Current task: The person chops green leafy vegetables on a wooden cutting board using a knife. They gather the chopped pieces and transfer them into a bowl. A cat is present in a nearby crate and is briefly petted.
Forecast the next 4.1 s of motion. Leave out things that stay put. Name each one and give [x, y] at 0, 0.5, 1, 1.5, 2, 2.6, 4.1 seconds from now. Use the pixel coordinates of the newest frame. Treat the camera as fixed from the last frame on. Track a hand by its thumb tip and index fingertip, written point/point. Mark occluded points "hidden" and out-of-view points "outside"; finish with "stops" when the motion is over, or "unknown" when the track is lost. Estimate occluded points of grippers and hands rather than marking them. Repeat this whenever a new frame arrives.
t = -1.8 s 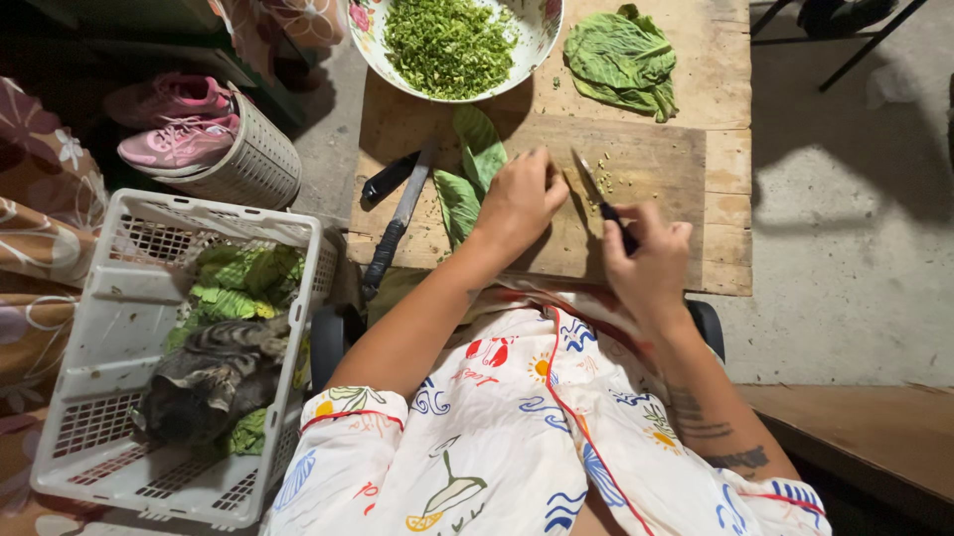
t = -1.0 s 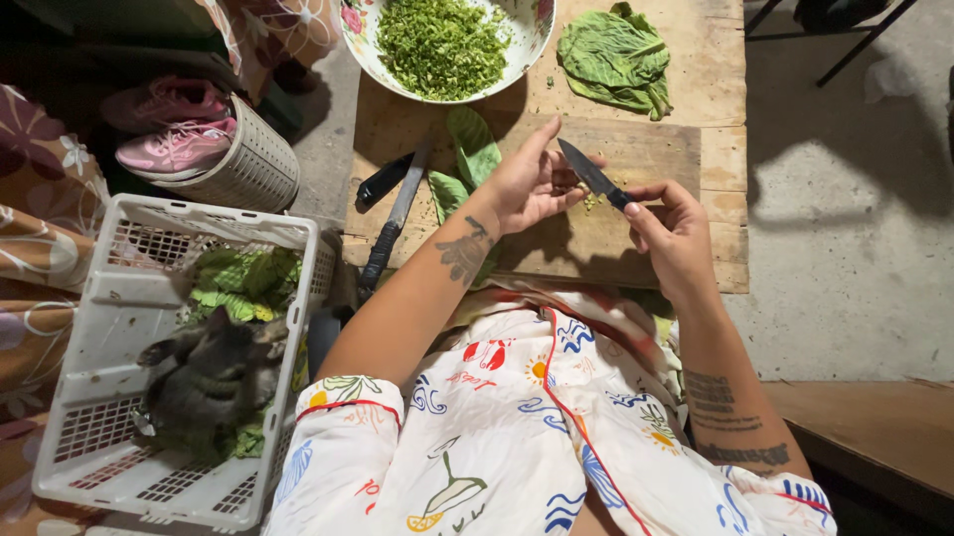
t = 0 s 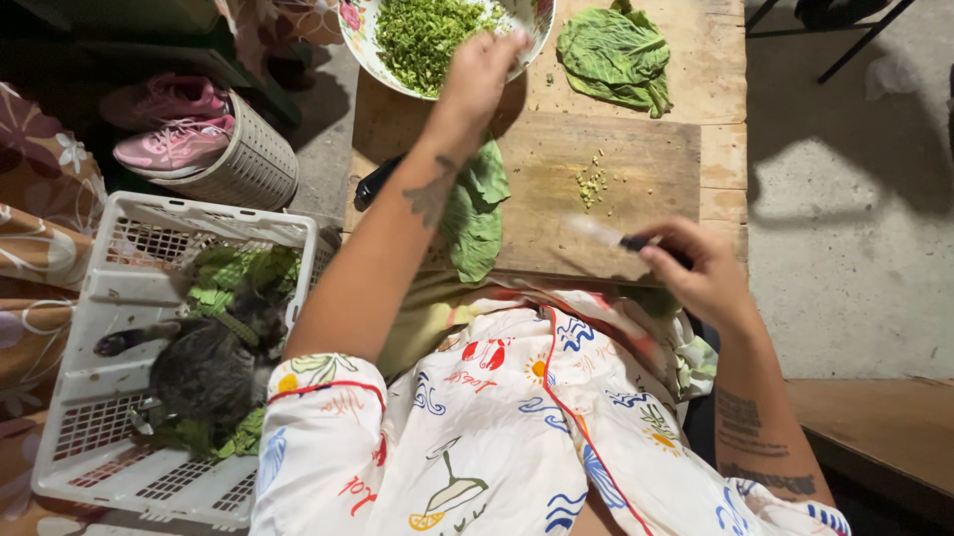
small black-handled paring knife: [623, 240] [617, 205] [692, 192] [624, 205] [598, 191] [545, 99] [654, 165]
small heap of chopped greens: [590, 185] [593, 177] [598, 180] [606, 180] [590, 175] [522, 62] hidden
left hand: [520, 35]/[530, 52] [450, 31]/[463, 15] [599, 156]/[587, 116] [612, 199]/[611, 164] [589, 185]/[593, 168] [519, 67]/[522, 53] [408, 236]/[379, 214]
right hand: [644, 255]/[637, 243] [634, 224]/[636, 210] [701, 215]/[710, 205] [629, 230]/[638, 217] [601, 221]/[613, 205] [552, 120]/[562, 114] [671, 185]/[660, 175]

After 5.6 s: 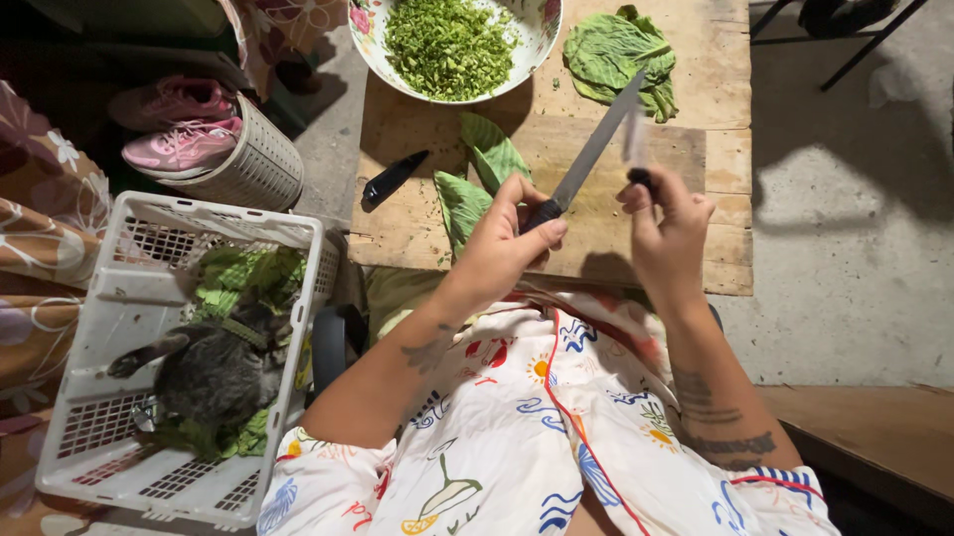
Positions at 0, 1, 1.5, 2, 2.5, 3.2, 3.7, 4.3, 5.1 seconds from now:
small black-handled paring knife: [637, 161] [600, 208] [630, 174] [652, 155] [620, 182] [616, 189] [614, 201] [609, 192] [617, 202]
long black-handled knife: [574, 179] [552, 147] [587, 200] [583, 188] [566, 179] [571, 177] [557, 166] [572, 177] [557, 165]
left hand: [562, 222]/[545, 210] [540, 187]/[520, 174] [561, 237]/[542, 221] [569, 229]/[551, 217] [557, 214]/[541, 199] [559, 216]/[545, 200] [545, 204]/[525, 188] [553, 216]/[534, 199] [545, 205]/[525, 184]
right hand: [632, 188]/[630, 179] [604, 236]/[590, 236] [631, 195]/[618, 195] [648, 175]/[646, 162] [622, 209]/[617, 200] [621, 220]/[624, 207] [617, 223]/[609, 226] [615, 211]/[603, 216] [623, 230]/[614, 230]

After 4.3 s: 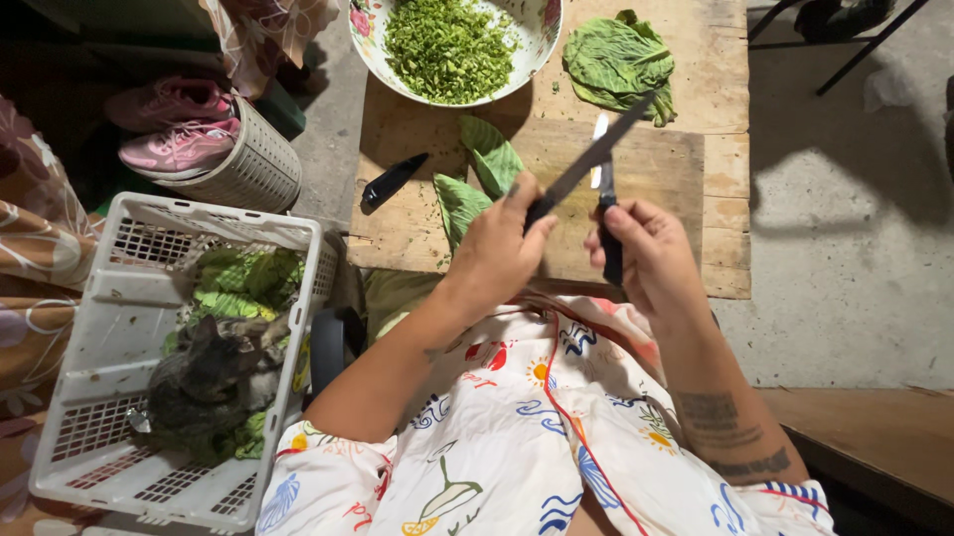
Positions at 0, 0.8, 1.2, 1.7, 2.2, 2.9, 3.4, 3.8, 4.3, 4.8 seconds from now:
small black-handled paring knife: [607, 194] [614, 204] [642, 169] [623, 176] [591, 211] [590, 209] [623, 187] [653, 179] stops
long black-handled knife: [569, 179] [554, 166] [588, 195] [579, 185] [557, 153] [554, 154] [460, 219] [396, 209] stops
green cabbage leaf: [490, 153] [490, 153] [490, 153] [490, 153] [490, 153] [490, 153] [490, 153] [490, 153] [504, 163] [563, 187]
left hand: [551, 218]/[532, 200] [543, 207]/[523, 185] [572, 241]/[550, 224] [564, 227]/[549, 214] [548, 196]/[526, 180] [546, 197]/[523, 183] [456, 251]/[434, 238] [405, 230]/[380, 208] [495, 157]/[456, 147] [553, 178]/[543, 172]
right hand: [612, 213]/[600, 217] [620, 232]/[612, 232] [633, 186]/[627, 188] [622, 198]/[616, 187] [592, 245]/[586, 240] [591, 241]/[586, 237] [627, 204]/[635, 196] [659, 191]/[670, 181] [653, 192]/[671, 175] [576, 204]/[582, 175]

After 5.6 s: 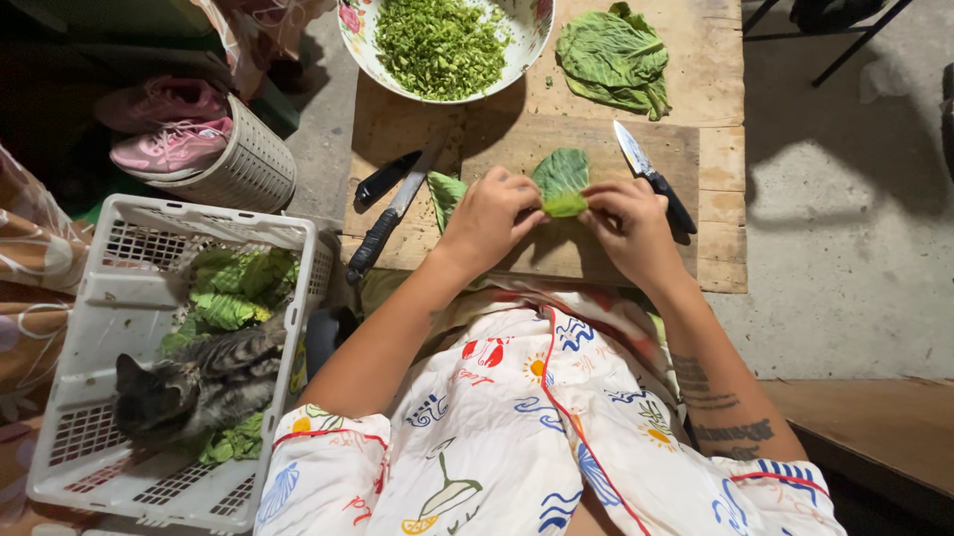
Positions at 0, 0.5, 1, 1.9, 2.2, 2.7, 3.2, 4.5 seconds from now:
green cabbage leaf: [562, 182] [565, 180] [567, 176] [566, 162] stops
left hand: [542, 220]/[534, 210] [549, 198]/[552, 187] [561, 214]/[558, 205] [553, 197]/[564, 192] [554, 190]/[563, 185] [553, 184]/[561, 181] [556, 182]/[555, 179] [546, 160]/[550, 159]
right hand: [579, 217]/[585, 204] [583, 205]/[581, 200] [601, 228]/[579, 210] [587, 195]/[584, 188] [594, 205]/[580, 197] [594, 200]/[583, 190] [587, 185]/[579, 180] [581, 168]/[572, 153]

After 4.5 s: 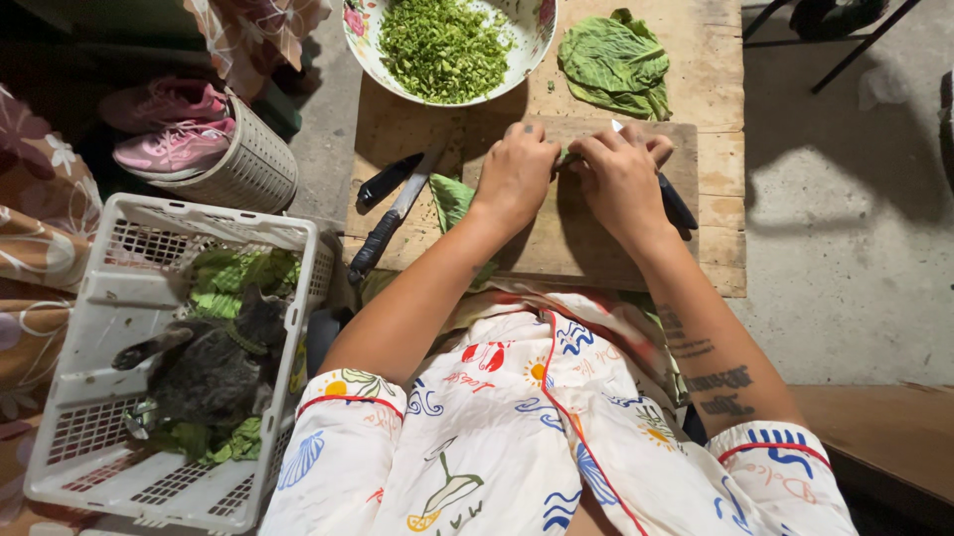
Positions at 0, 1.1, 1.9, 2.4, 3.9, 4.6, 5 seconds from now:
small black-handled paring knife: [659, 179] [647, 172] [635, 178] [610, 196] [592, 187] [586, 179] [597, 197]
green cabbage leaf: [565, 156] [573, 179] stops
left hand: [547, 159]/[550, 159] [556, 186]/[567, 169] [562, 190]/[571, 184] [554, 190]/[576, 166] [561, 189]/[574, 167] stops
right hand: [581, 167]/[572, 152] [656, 210]/[678, 183] [634, 205]/[652, 203] [618, 226]/[624, 210] [595, 214]/[603, 203] [589, 204]/[597, 200] [600, 227]/[606, 216]

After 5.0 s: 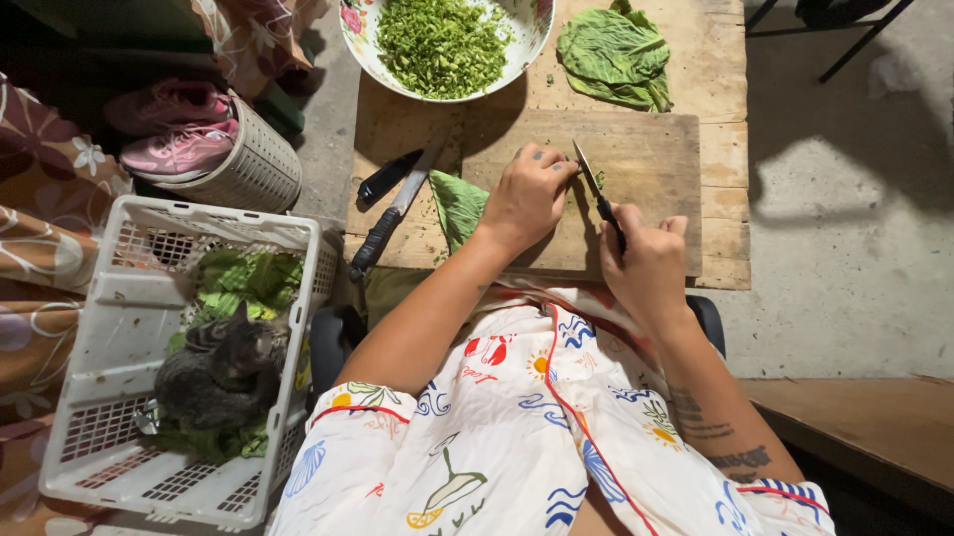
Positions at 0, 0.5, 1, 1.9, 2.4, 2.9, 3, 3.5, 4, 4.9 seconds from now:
small black-handled paring knife: [601, 198] [596, 190] [590, 187] [589, 179] [598, 200] [600, 195] [600, 198] [588, 183] [594, 197] [588, 189]
right hand: [604, 227]/[610, 216] [596, 214]/[604, 209] [591, 213]/[600, 205] [590, 205]/[599, 198] [601, 226]/[608, 217] [601, 222]/[610, 214] [603, 225]/[610, 217] [588, 206]/[596, 199] [594, 221]/[602, 214] [587, 211]/[597, 210]

